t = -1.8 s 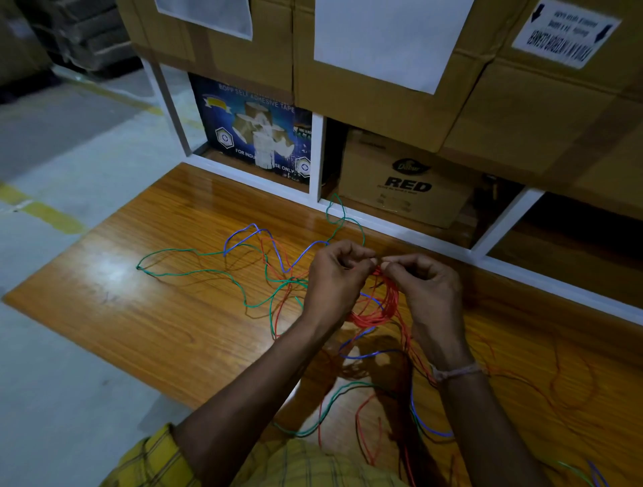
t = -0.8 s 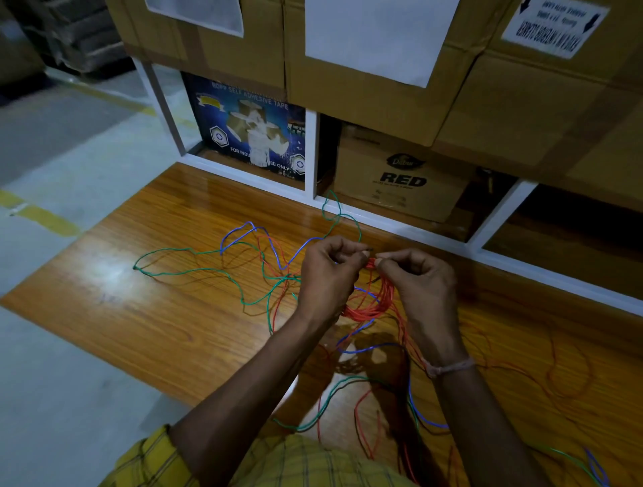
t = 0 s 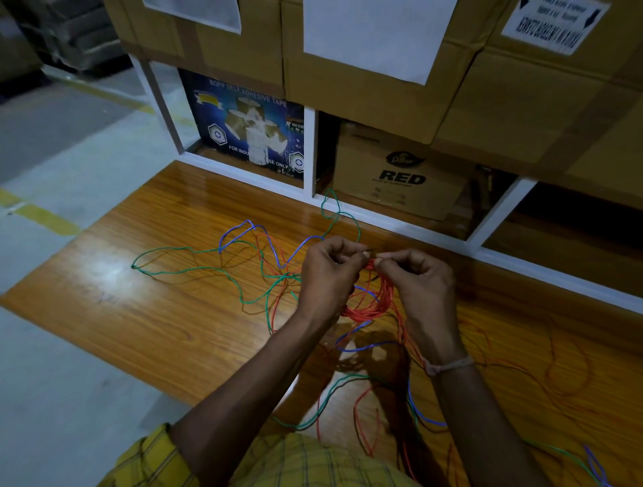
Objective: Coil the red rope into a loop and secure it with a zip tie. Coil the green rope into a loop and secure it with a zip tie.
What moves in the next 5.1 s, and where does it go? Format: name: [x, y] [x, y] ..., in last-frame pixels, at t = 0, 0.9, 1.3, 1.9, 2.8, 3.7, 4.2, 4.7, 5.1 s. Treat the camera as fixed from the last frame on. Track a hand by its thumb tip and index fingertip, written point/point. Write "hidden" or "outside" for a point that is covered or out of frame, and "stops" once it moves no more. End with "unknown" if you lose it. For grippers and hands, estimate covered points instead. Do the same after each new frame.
coiled red rope with zip tie: [368, 293] [370, 295] [369, 294] [368, 287] [399, 227] [373, 228] stops
green rope: [266, 282] [266, 282] [266, 282] [266, 282] [266, 282] [295, 279] [286, 282] [260, 286] [253, 289]
left hand: [363, 252]/[364, 252] [369, 256]/[370, 257] [367, 253]/[368, 257] [359, 240]/[357, 250] [335, 220]/[344, 223] [281, 224]/[288, 225] [282, 226]/[286, 222] [237, 233]/[240, 237] [205, 251]/[206, 253]
right hand: [378, 263]/[379, 261] [384, 260]/[390, 249] [386, 255]/[386, 254] [385, 250]/[382, 252] [419, 225]/[417, 224] [332, 214]/[340, 203] [352, 186]/[352, 192] [333, 191]/[341, 198] [296, 219]/[304, 219]

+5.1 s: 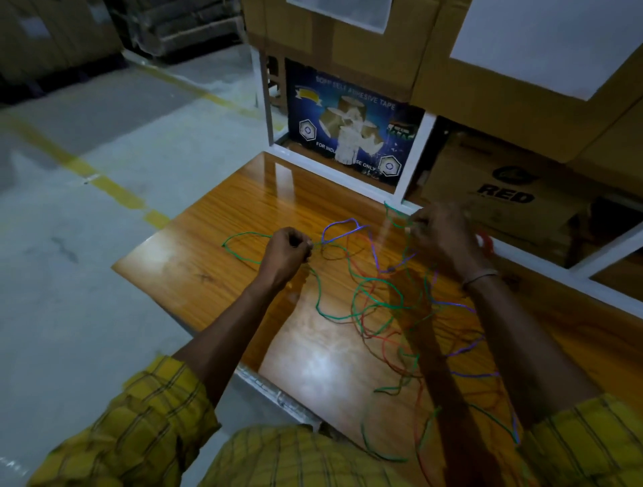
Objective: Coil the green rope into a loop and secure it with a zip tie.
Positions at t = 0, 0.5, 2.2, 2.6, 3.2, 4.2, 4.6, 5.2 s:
green rope: [367, 291] [306, 264] [377, 220] [390, 246] [425, 277] [428, 286] [448, 270] [441, 266]
left hand: [305, 245]/[307, 248] [247, 234]/[253, 228] [234, 246]/[235, 240] [275, 237]/[261, 220] [367, 232]/[365, 253] [338, 232]/[327, 253] [464, 283]/[473, 269] [413, 223]/[417, 236]
right hand: [410, 225]/[411, 226] [336, 235]/[333, 231] unknown

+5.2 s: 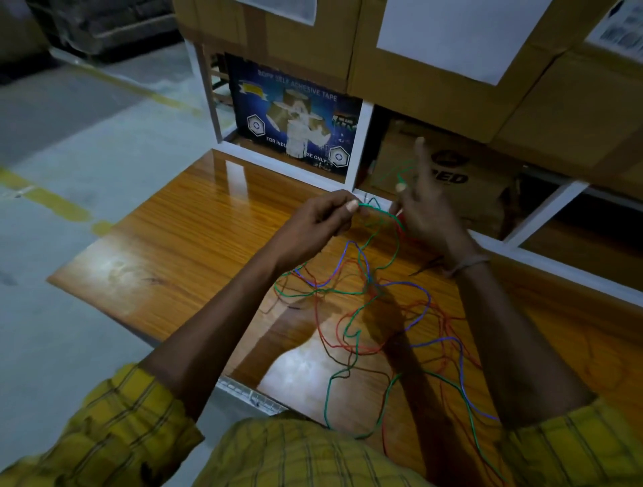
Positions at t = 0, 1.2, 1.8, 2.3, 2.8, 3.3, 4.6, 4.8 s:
green rope: [377, 241] [354, 218] [361, 219] [362, 215] [361, 226] [355, 216] [355, 219] [357, 213]
left hand: [352, 204]/[358, 217] [316, 169]/[336, 152] [342, 204]/[354, 201] [350, 208]/[366, 221] [349, 225]/[356, 241] [333, 219]/[340, 235] [344, 218]/[365, 231] [354, 210]/[382, 214]
right hand: [399, 187]/[413, 145] [384, 213]/[387, 227] [432, 175]/[412, 186] [436, 145]/[420, 159] [405, 200]/[395, 136] [408, 189]/[413, 208] [422, 159]/[412, 174] [364, 198]/[363, 212]

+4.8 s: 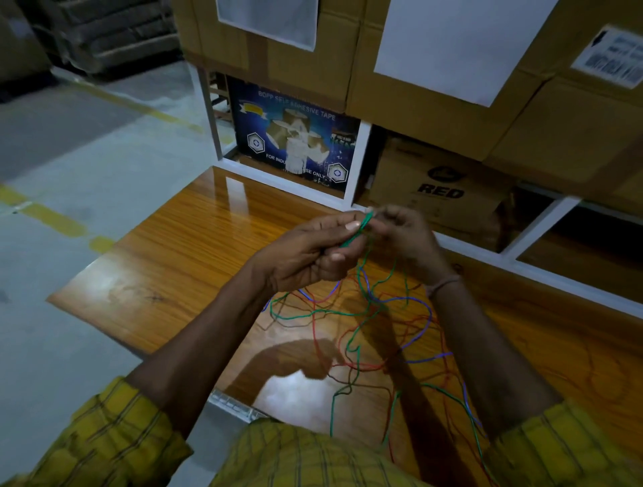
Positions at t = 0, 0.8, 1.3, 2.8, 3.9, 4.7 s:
green rope: [359, 231] [353, 217] [342, 203] [292, 224] [333, 224] [308, 178]
left hand: [357, 229]/[384, 233] [349, 218]/[362, 224] [338, 185]/[360, 188] [289, 210]/[313, 223] [327, 215]/[335, 226] [308, 155]/[323, 160]
right hand: [365, 216]/[364, 229] [443, 158]/[420, 172] [364, 230]/[366, 251] [350, 184]/[355, 200] [402, 198]/[382, 205] [292, 281]/[293, 284]

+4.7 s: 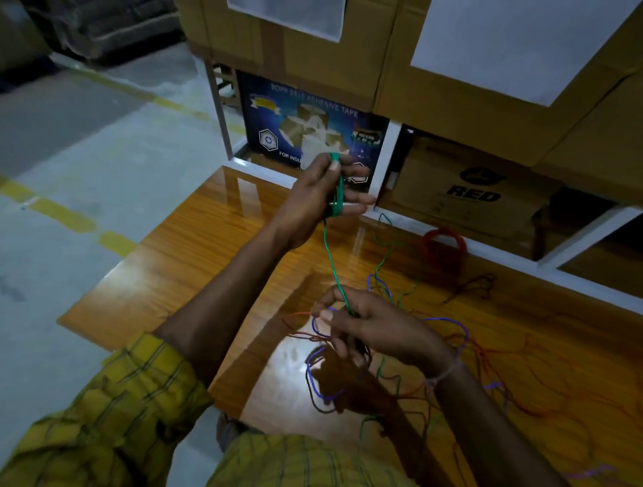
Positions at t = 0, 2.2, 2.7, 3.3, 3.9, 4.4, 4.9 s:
green rope: [337, 196] [364, 241] [377, 227] [351, 272] [359, 211] [359, 217] [374, 267]
left hand: [336, 168]/[351, 171] [373, 231]/[412, 239] [376, 231]/[372, 231] [354, 260]/[384, 275] [359, 193]/[373, 182] [361, 219]/[356, 216] [386, 256]/[415, 271]
right hand: [322, 315]/[322, 316] [384, 247]/[383, 257] [401, 316]/[394, 324] [447, 225]/[434, 232] [342, 335]/[345, 339] [443, 358]/[410, 326] [432, 232]/[420, 250]

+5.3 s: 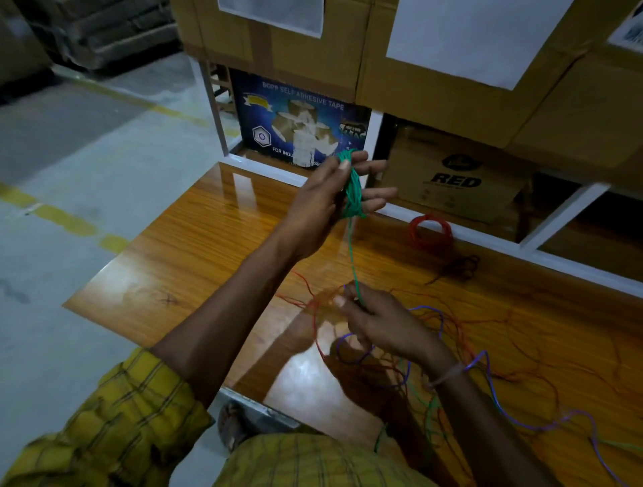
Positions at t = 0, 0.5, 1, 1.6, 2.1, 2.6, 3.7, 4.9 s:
green rope: [351, 189] [365, 214] [362, 236] [344, 166] [356, 201] [369, 238] [369, 242] [373, 253]
left hand: [346, 166]/[364, 162] [364, 221]/[368, 222] [366, 224]/[392, 241] [332, 134]/[359, 134] [358, 193]/[365, 187] unknown
right hand: [338, 301]/[347, 313] [447, 243]/[410, 233] [408, 228]/[402, 238] [360, 289]/[364, 307] [403, 247]/[395, 257] [413, 210]/[408, 227] [469, 181]/[461, 197] [466, 189]/[451, 210]

